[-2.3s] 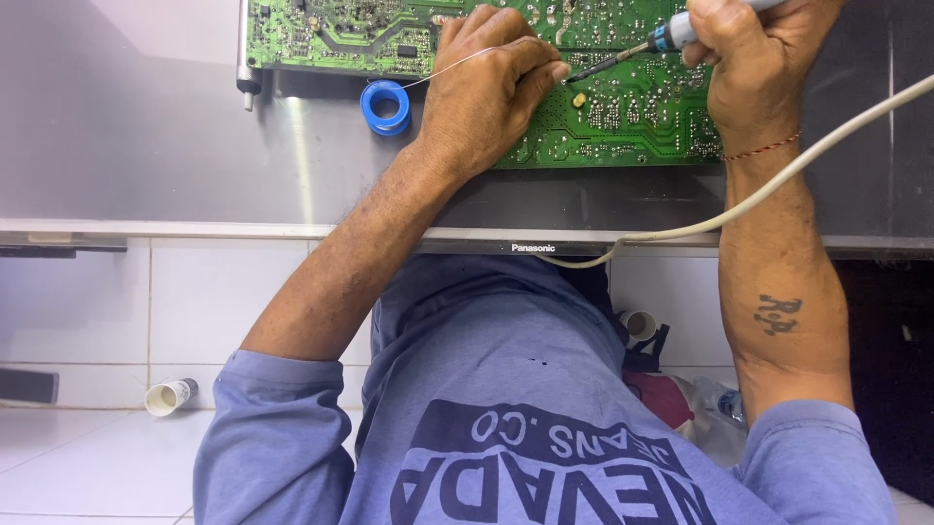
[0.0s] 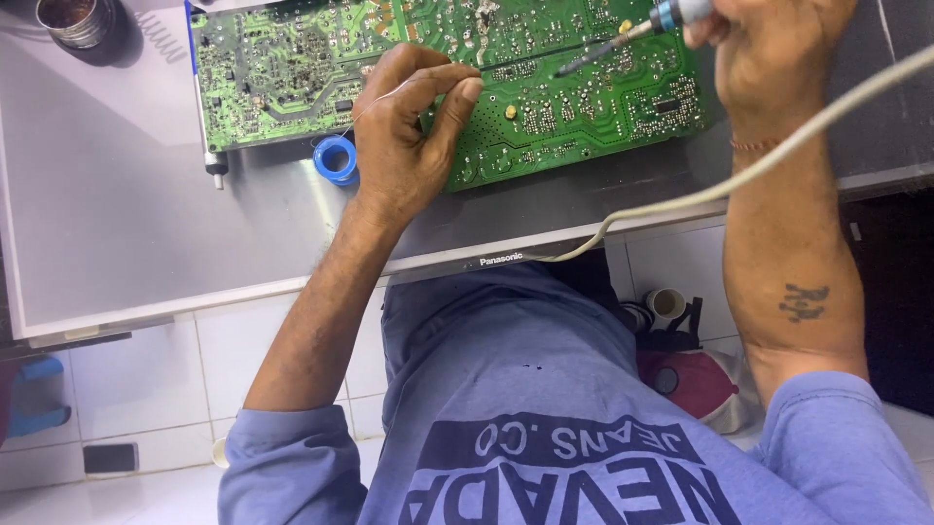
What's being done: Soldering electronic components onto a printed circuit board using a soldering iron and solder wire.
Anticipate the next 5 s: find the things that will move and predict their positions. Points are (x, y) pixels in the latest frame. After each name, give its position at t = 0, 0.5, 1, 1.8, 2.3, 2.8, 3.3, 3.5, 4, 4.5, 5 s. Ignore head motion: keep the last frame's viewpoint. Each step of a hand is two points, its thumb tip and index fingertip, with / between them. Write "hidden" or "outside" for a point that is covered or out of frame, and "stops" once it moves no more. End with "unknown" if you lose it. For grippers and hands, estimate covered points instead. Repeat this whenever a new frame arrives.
grey soldering iron: (674, 13) (662, 60) (649, 68) stops
blue spool of solder wire: (337, 159) (379, 163) stops
left hand: (475, 81)/(477, 75) (529, 90)/(523, 94) (527, 96)/(519, 97) stops
right hand: outside/(708, 21) (664, 21)/(668, 58) (653, 39)/(657, 55) (652, 42)/(654, 56) (652, 40)/(650, 56) (649, 42)/(654, 53) (650, 38)/(653, 56) (650, 37)/(652, 57) (652, 39)/(664, 50) stops

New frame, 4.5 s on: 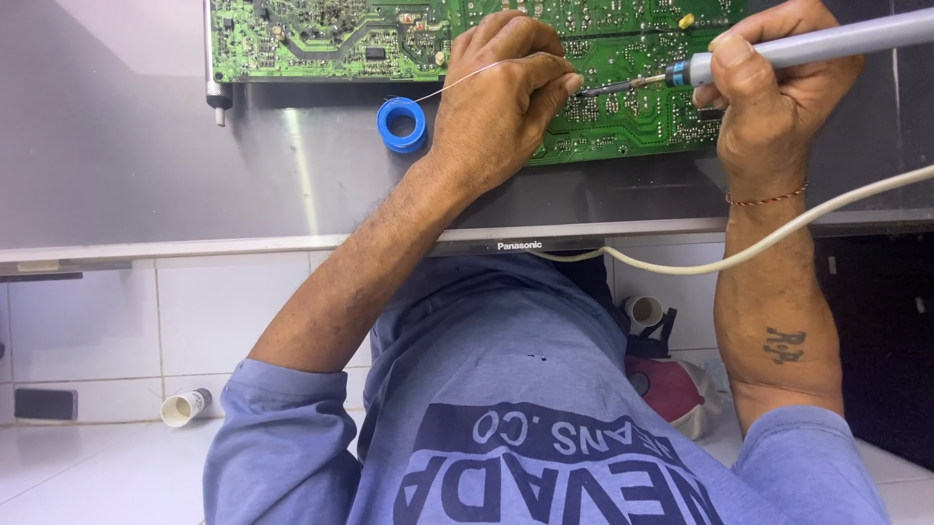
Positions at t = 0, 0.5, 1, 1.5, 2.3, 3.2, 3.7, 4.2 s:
grey soldering iron: (706, 67) (706, 66) (708, 66) (708, 65) (753, 60) (740, 70) (730, 72) (729, 72)
left hand: (581, 79)/(570, 75) (580, 79)/(569, 76) (579, 75)/(567, 75) (578, 74)/(567, 72) (578, 58)/(574, 58) (607, 77)/(590, 74) stops
right hand: (721, 37)/(730, 52) (723, 33)/(732, 54) (725, 34)/(732, 49) (722, 38)/(734, 50) (789, 33)/(783, 47) (762, 43)/(755, 57) (748, 45)/(741, 62) (749, 44)/(740, 62)

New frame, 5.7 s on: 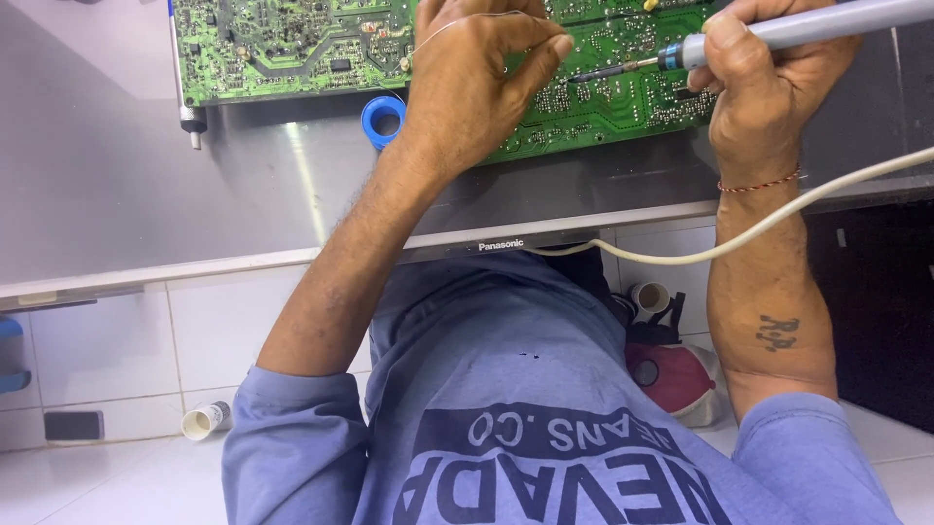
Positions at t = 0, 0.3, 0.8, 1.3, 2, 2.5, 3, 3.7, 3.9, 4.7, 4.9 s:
left hand: (567, 42)/(563, 47) (564, 53)/(553, 65) (569, 54)/(555, 72) (563, 47)/(546, 77) (567, 53)/(543, 78) (568, 53)/(553, 72) (571, 57)/(556, 70) (570, 58)/(556, 72) (569, 59)/(559, 69) (515, 12)/(517, 0) (484, 39)/(474, 30)
right hand: (714, 19)/(711, 34) (714, 21)/(708, 35) (712, 18)/(706, 36) (721, 19)/(718, 33) (712, 26)/(710, 40) (710, 18)/(708, 43) (713, 19)/(715, 45) (709, 19)/(706, 47) (710, 21)/(705, 41) (708, 16)/(706, 54) (707, 15)/(705, 78)

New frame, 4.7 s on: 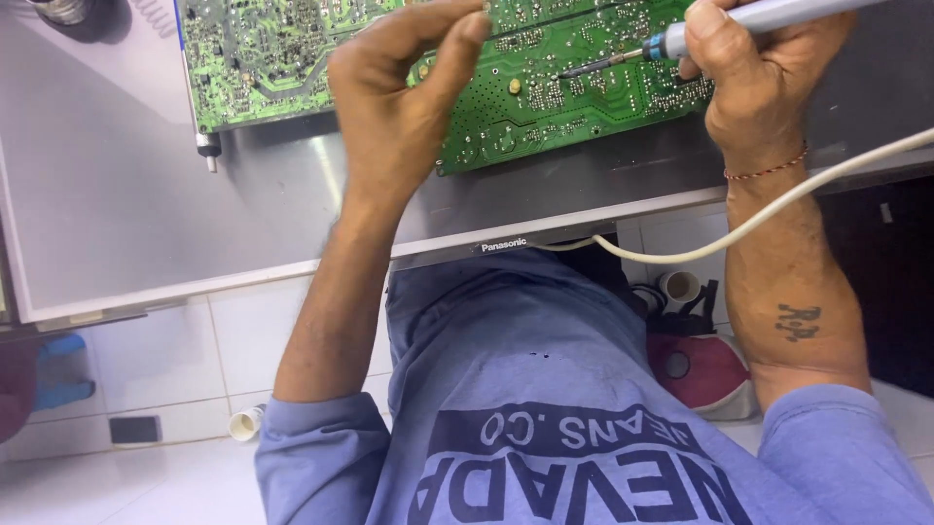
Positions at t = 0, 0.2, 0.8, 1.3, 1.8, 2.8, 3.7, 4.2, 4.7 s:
left hand: (482, 20)/(486, 8) (453, 50)/(444, 42) (432, 214)/(436, 154) (519, 101)/(518, 37) (507, 67)/(516, 75) (518, 69)/(515, 74) stops
right hand: outside/(697, 38) outside/(697, 62) (690, 4)/(691, 38) (696, 1)/(712, 21) outside/(703, 29) (703, 6)/(713, 12) (702, 4)/(722, 8) (701, 1)/(710, 6) (702, 1)/(723, 4)

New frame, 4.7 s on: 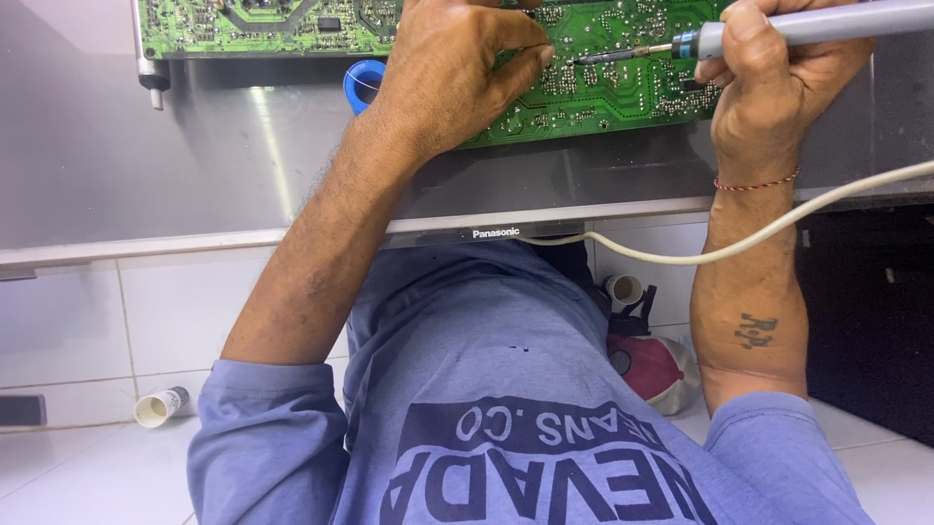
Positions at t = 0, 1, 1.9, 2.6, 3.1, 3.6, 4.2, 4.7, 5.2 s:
left hand: (548, 50)/(541, 51) (548, 56)/(541, 56) (548, 56)/(541, 56) (548, 55)/(543, 57) (550, 58)/(546, 56) (550, 57)/(546, 58) (550, 59)/(546, 57) (544, 55)/(542, 56) (535, 46)/(522, 59)
right hand: (741, 9)/(756, 17) (743, 7)/(747, 18) (746, 10)/(747, 22) (741, 10)/(747, 27) (745, 7)/(743, 22) (742, 12)/(741, 26) (735, 11)/(739, 25) stops

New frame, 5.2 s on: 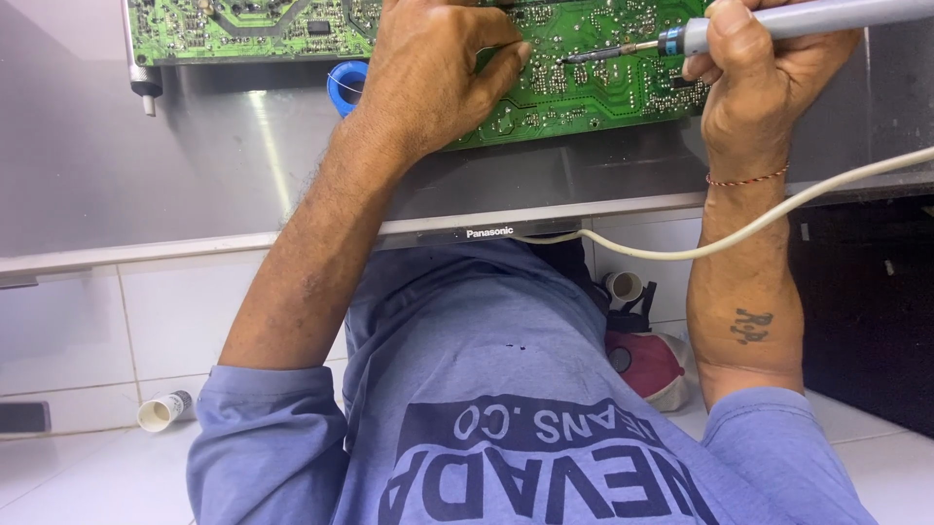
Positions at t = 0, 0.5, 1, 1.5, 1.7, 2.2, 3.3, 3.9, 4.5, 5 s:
grey soldering iron: (699, 35) (699, 36) (712, 38) stops
blue spool of solder wire: (346, 86) (345, 86) (351, 84) (360, 78) (363, 75) (371, 70) stops
left hand: (522, 45)/(510, 58) (523, 46)/(511, 58) (538, 11)/(530, 6) (549, 7)/(554, 4) (553, 26)/(554, 20) (560, 33)/(557, 34) (562, 33)/(560, 38) (561, 37)/(560, 37) stops
right hand: (718, 8)/(719, 24) (721, 6)/(732, 16) (735, 11)/(748, 16) (742, 12)/(756, 36) (739, 14)/(742, 64) (742, 24)/(766, 44) (737, 14)/(736, 67) (737, 15)/(735, 69) (741, 8)/(752, 49) (741, 5)/(757, 32)

